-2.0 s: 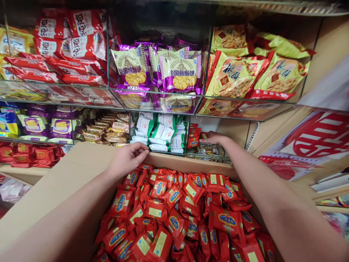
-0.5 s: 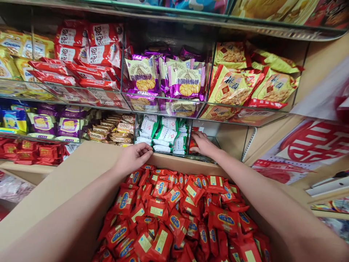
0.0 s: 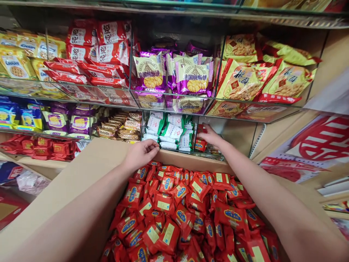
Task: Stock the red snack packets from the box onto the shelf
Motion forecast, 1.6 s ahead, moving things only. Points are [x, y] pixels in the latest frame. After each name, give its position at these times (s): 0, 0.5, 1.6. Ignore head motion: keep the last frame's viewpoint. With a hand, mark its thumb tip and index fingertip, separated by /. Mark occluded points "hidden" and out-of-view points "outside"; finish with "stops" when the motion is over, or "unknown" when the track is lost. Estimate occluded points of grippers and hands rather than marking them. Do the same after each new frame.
left hand: [158, 149]/[157, 150] [159, 150]/[158, 150] [188, 189]/[185, 184]

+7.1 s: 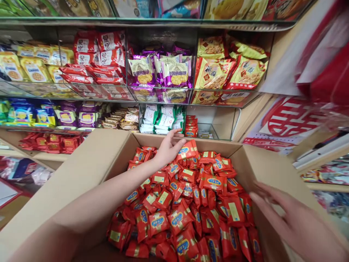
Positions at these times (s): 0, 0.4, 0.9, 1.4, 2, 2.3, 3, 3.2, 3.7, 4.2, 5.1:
red snack packet: [187, 151] [182, 158] [187, 130] [187, 132] [190, 133] [190, 133] [190, 133] [190, 133] [190, 133] hidden hidden
red snack packet: hidden hidden hidden hidden hidden hidden [201, 178] [199, 170] [182, 154] [195, 132] [190, 132]
left hand: [184, 141]/[182, 131] [183, 154]/[184, 148] [142, 132]/[142, 128] [144, 138]/[144, 132] [143, 138]/[144, 132] [143, 138]/[144, 132] [170, 179]/[178, 174] [184, 173]/[188, 160] [185, 160]/[182, 156] [180, 170]/[181, 170] [178, 180]/[180, 180]
right hand: [242, 189]/[240, 176] [187, 160]/[186, 156] [193, 132]/[188, 131] [186, 138]/[190, 124] unknown

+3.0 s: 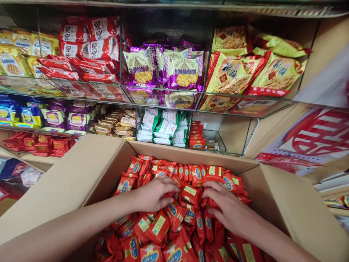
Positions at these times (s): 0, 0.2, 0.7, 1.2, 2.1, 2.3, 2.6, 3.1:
red snack packet: [210, 203] [209, 196] [188, 172] [202, 141] [197, 140] [196, 142] [195, 143] [200, 144]
left hand: [172, 202]/[181, 194] [191, 200]/[195, 180] [191, 183]/[188, 174] [184, 190]/[184, 189] [180, 202]/[183, 201] [180, 204]/[183, 201] [180, 206]/[184, 203] [180, 209]/[186, 206]
right hand: [218, 210]/[206, 205] [204, 187]/[202, 179] [193, 176]/[194, 171] [208, 142]/[203, 137] [193, 144]/[195, 133] [193, 140]/[196, 132] [192, 140]/[197, 133] [206, 170]/[211, 168]

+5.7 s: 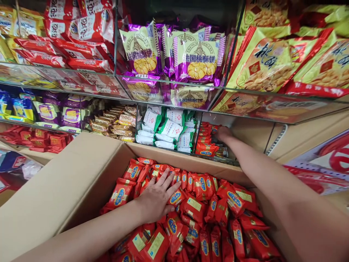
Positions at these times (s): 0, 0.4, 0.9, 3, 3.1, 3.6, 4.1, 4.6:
red snack packet: hidden hidden hidden [203, 186] [203, 186] [203, 186] [203, 186] [194, 187]
left hand: [173, 208]/[181, 183] [173, 210]/[181, 183] [174, 209]/[181, 184] [184, 213]/[188, 214] [183, 217]/[188, 216] [179, 208]/[187, 204] [171, 215]/[183, 198] [189, 216]/[189, 179]
right hand: [212, 136]/[216, 132] [213, 133]/[216, 132] [218, 133]/[219, 132] [212, 134]/[218, 126] [212, 133]/[220, 123] [212, 135]/[223, 124] [208, 189]/[216, 191] [202, 192]/[199, 183]

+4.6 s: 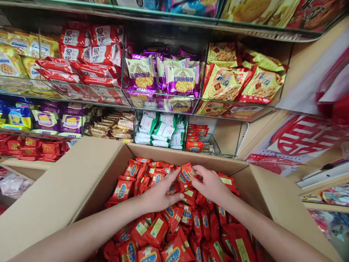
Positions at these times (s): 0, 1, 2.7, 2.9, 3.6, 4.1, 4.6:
red snack packet: [186, 175] [185, 173] [204, 136] stops
left hand: [182, 196]/[181, 170] [183, 184]/[183, 165] [174, 197]/[182, 191] [171, 205]/[181, 192] [169, 198]/[173, 188] [174, 179]/[176, 172] [178, 171]/[174, 165]
right hand: [192, 178]/[189, 172] [196, 173]/[191, 163] [201, 138]/[205, 132] [203, 138]/[207, 132] [183, 202]/[179, 179] [184, 181]/[178, 171] [193, 175]/[188, 160]

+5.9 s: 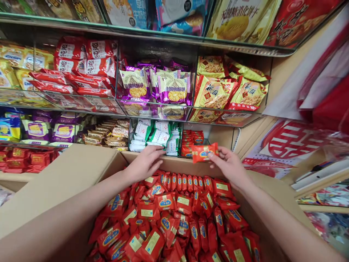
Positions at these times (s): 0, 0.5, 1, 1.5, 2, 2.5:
red snack packet: [204, 152] [206, 144] [207, 140] hidden hidden hidden
left hand: [161, 162]/[167, 154] [161, 175]/[169, 157] stops
right hand: [209, 153]/[210, 149] [208, 135]/[209, 134] [207, 142]/[211, 137] [211, 137]/[210, 137] [210, 137]/[210, 138] [208, 135]/[208, 135]

